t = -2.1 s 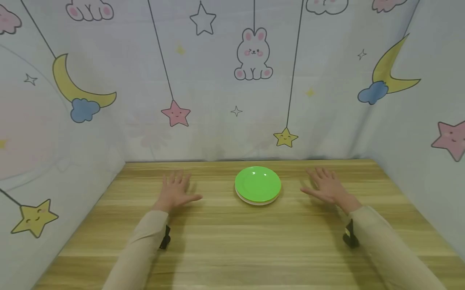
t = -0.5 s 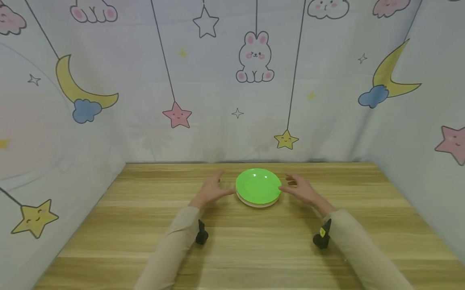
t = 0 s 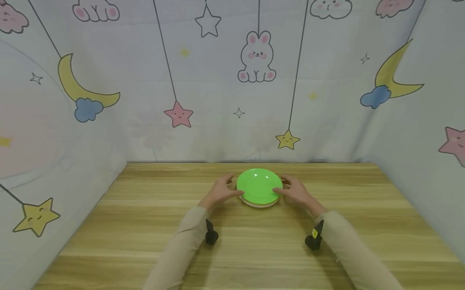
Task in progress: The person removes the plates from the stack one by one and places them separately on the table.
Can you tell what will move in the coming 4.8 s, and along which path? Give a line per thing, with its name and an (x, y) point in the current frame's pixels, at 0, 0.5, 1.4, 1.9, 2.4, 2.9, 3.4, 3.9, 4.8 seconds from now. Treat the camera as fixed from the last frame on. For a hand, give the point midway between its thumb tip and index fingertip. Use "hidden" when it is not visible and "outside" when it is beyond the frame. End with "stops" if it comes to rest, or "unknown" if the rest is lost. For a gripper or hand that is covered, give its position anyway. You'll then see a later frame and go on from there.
green plate: (259, 186) (260, 186) (264, 185) (273, 188) (279, 184) (285, 176) (296, 175) (306, 179) (306, 183)
right hand: (273, 181) (271, 182) (277, 179) (285, 180) (293, 177) (300, 175) (311, 177) (319, 182) (319, 185)

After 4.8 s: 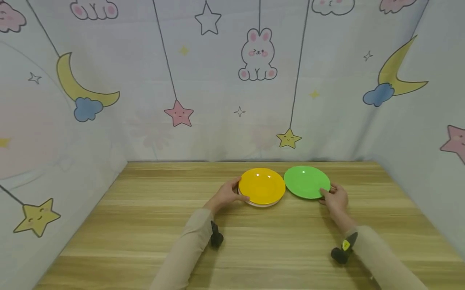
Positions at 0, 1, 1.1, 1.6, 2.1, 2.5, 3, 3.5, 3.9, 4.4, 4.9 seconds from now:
yellow plate: (262, 186) (262, 186) (262, 186) (262, 186) (262, 186) (262, 186) (262, 186) (265, 187) (268, 188) (273, 185) (286, 180)
right hand: (320, 185) (322, 184) (318, 182) (288, 179) (275, 181) (274, 183) (276, 182) (277, 182) (280, 182) (286, 179) (300, 177)

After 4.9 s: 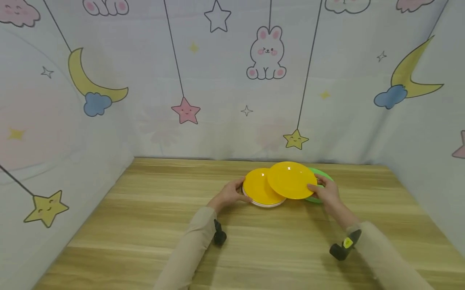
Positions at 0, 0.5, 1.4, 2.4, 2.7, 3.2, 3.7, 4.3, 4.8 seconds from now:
yellow plate: (292, 180) (305, 177) (339, 179) (367, 186) (366, 187) stops
right hand: (306, 179) (319, 177) (352, 184) (380, 194) (379, 196) (377, 197) (379, 198) (378, 197) (382, 198)

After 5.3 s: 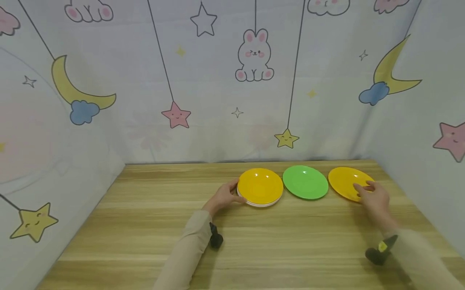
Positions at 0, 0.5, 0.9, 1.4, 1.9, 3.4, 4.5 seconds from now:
yellow plate: (260, 186) (260, 186) (260, 186) (260, 186) (260, 187) (263, 188) (275, 187)
right hand: (355, 182) (322, 178) (301, 180) (282, 183) (274, 186) (277, 185) (289, 185)

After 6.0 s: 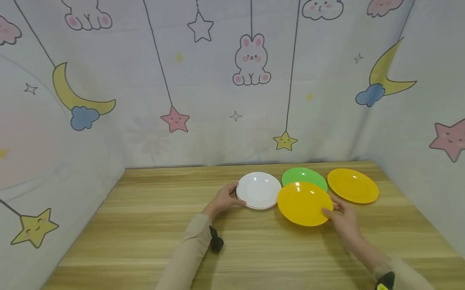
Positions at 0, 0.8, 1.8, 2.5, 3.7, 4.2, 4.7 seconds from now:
yellow plate: (305, 204) (316, 213) (325, 226) stops
right hand: (320, 201) (332, 213) (341, 227) (340, 228) (339, 215) (300, 195) (278, 193)

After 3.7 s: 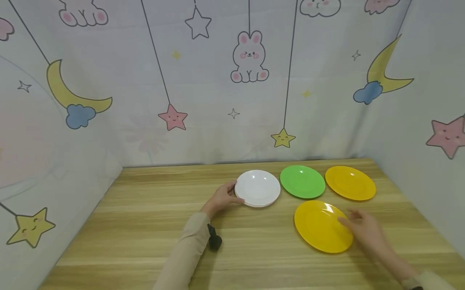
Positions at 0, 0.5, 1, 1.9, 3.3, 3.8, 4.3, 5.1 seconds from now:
white plate: (257, 188) (257, 188) (257, 188) (257, 188) (256, 187) (254, 188) (252, 187) (241, 184)
right hand: (337, 212) (298, 193) (277, 191) (272, 188) stops

